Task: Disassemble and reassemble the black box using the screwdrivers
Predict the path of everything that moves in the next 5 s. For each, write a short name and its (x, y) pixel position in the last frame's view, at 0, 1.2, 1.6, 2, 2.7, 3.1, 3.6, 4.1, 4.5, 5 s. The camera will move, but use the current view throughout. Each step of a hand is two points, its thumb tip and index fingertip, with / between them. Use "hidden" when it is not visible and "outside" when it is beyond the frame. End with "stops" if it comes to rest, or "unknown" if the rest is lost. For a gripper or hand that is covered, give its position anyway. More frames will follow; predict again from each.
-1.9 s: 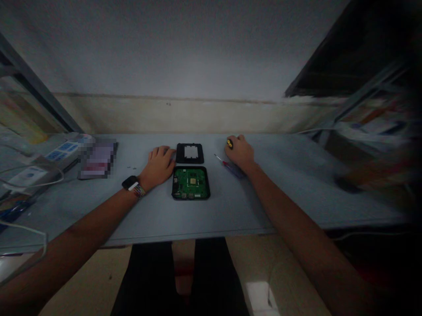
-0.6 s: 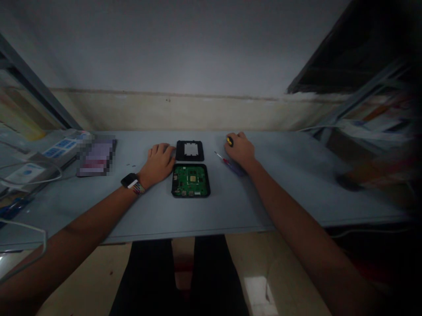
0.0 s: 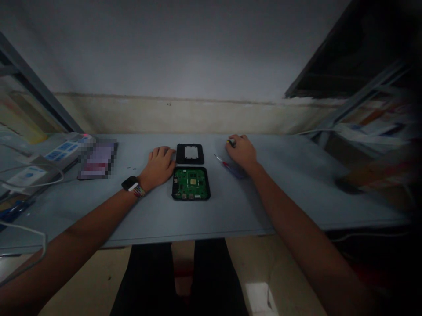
black box cover with label: (190, 154) (189, 151) (188, 153) (184, 151) (203, 155) (205, 162) (198, 163) (190, 181) stops
left hand: (173, 160)/(176, 153) (174, 152)/(180, 147) (178, 153)/(180, 146) (174, 153)/(175, 148) (184, 154)/(183, 150) (186, 154)/(188, 154) (182, 153)/(183, 153) (168, 149)/(169, 148) stops
right hand: (228, 143)/(228, 137) (206, 160)/(200, 153) (205, 161)/(199, 152) (205, 160)/(197, 150) (215, 135)/(201, 151) (215, 158)/(194, 156) (200, 174)/(185, 154) (186, 201)/(177, 172) stops

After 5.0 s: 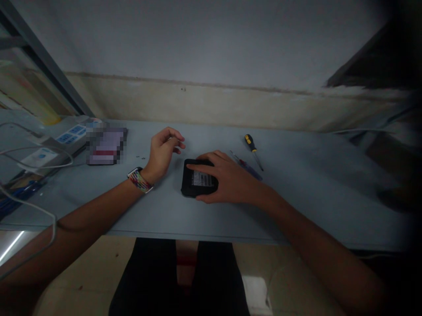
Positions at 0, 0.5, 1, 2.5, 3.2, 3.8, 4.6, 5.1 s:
left hand: (180, 142)/(180, 139) (180, 142)/(181, 139) (180, 143)/(181, 139) (198, 195)/(209, 162) (187, 196)/(211, 167) (186, 191)/(205, 162) (190, 191)/(199, 161) (191, 194)/(198, 166)
right hand: (196, 197)/(187, 166) (197, 197)/(187, 167) (192, 195)/(179, 172) (217, 169)/(214, 164) (212, 164)/(215, 166) (206, 192)/(197, 162) (207, 190)/(196, 161) (208, 193)/(196, 167)

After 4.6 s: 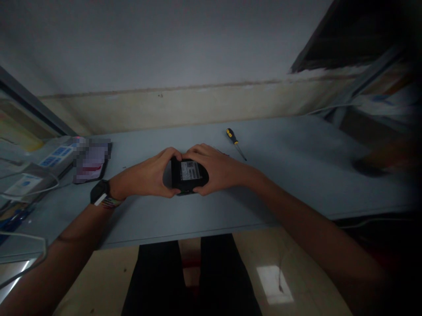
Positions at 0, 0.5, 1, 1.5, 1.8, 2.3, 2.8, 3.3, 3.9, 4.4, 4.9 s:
black box cover with label: (190, 173) (190, 174) (190, 174) (190, 175) (189, 175) (190, 174) (187, 165) (184, 158) (183, 157) (182, 151) (178, 157)
black box base with green circuit board: (190, 185) (191, 186) (191, 186) (192, 187) (192, 187) (192, 186) (190, 177) (186, 169) (187, 168) (186, 162) (183, 167)
left hand: (177, 192)/(182, 162) (179, 194)/(182, 167) (180, 195)/(186, 165) (177, 176)/(182, 162) (176, 175)/(181, 163) (182, 165)/(165, 176) (183, 161)/(171, 167) (180, 153)/(176, 149) (186, 159)/(183, 152) (184, 158)/(183, 148) (174, 143)/(178, 148)
right hand: (194, 188)/(180, 162) (195, 190)/(181, 168) (195, 191)/(182, 171) (189, 172)/(181, 162) (186, 173)/(182, 163) (197, 151)/(204, 157) (196, 155)/(201, 156) (191, 147)/(193, 152) (191, 143)/(193, 148) (188, 161)/(186, 148) (188, 167)/(185, 155)

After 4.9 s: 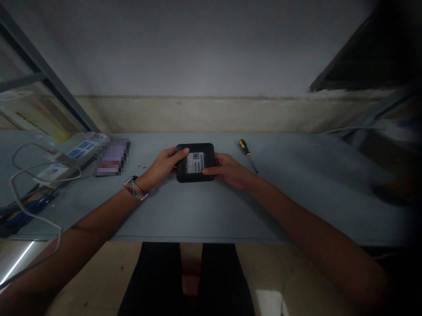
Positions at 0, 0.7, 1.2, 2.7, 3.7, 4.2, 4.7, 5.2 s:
black box cover with label: (195, 162) (200, 165) (200, 168) (198, 172) (198, 172) (198, 172) (199, 178) (199, 178)
black box base with green circuit board: (195, 172) (200, 175) (199, 179) (207, 182) (207, 182) (207, 182) (201, 190) (199, 191)
yellow and black screwdriver: (247, 151) (247, 151) (243, 146) (164, 133) (146, 142) (172, 131) (219, 132) (219, 134)
small dark screw: (140, 166) (140, 166) (140, 166) (140, 166) (139, 165) (152, 152) (194, 145) (195, 149)
left hand: (190, 149)/(192, 153) (199, 172)/(194, 154) (199, 172)/(191, 153) (202, 186)/(206, 174) (203, 184)/(209, 172) (203, 186)/(207, 176) (202, 188)/(197, 173) (202, 185)/(192, 170)
right hand: (201, 173)/(198, 160) (204, 153)/(203, 158) (238, 137)/(237, 134) (167, 127)/(181, 124) (146, 140)/(156, 132) (174, 125)/(185, 123) (223, 127)/(231, 127) (224, 129)/(229, 128)

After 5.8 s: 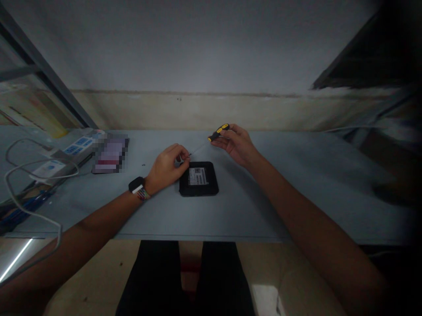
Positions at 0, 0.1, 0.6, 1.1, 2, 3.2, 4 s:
small dark screw: (189, 154) (189, 155) (189, 155) (189, 155) (187, 152) (190, 159) (193, 162)
right hand: (218, 131)/(224, 129) (218, 131)/(224, 129) (217, 130)/(224, 130) (216, 132)/(224, 130) (218, 128)/(221, 125) (221, 126)/(220, 122) (217, 132)/(215, 125)

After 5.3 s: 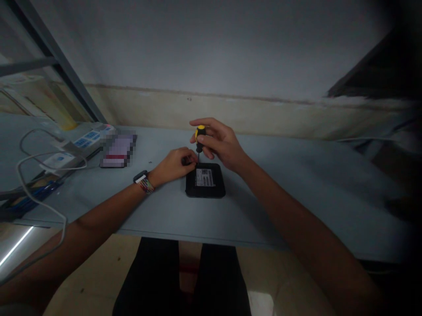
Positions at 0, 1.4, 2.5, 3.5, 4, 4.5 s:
yellow and black screwdriver: (200, 143) (208, 153) stops
right hand: (195, 136)/(191, 123) (204, 138)/(215, 135) (206, 139)/(209, 133) (212, 133)/(204, 133) (208, 136)/(208, 131) (205, 137)/(211, 138)

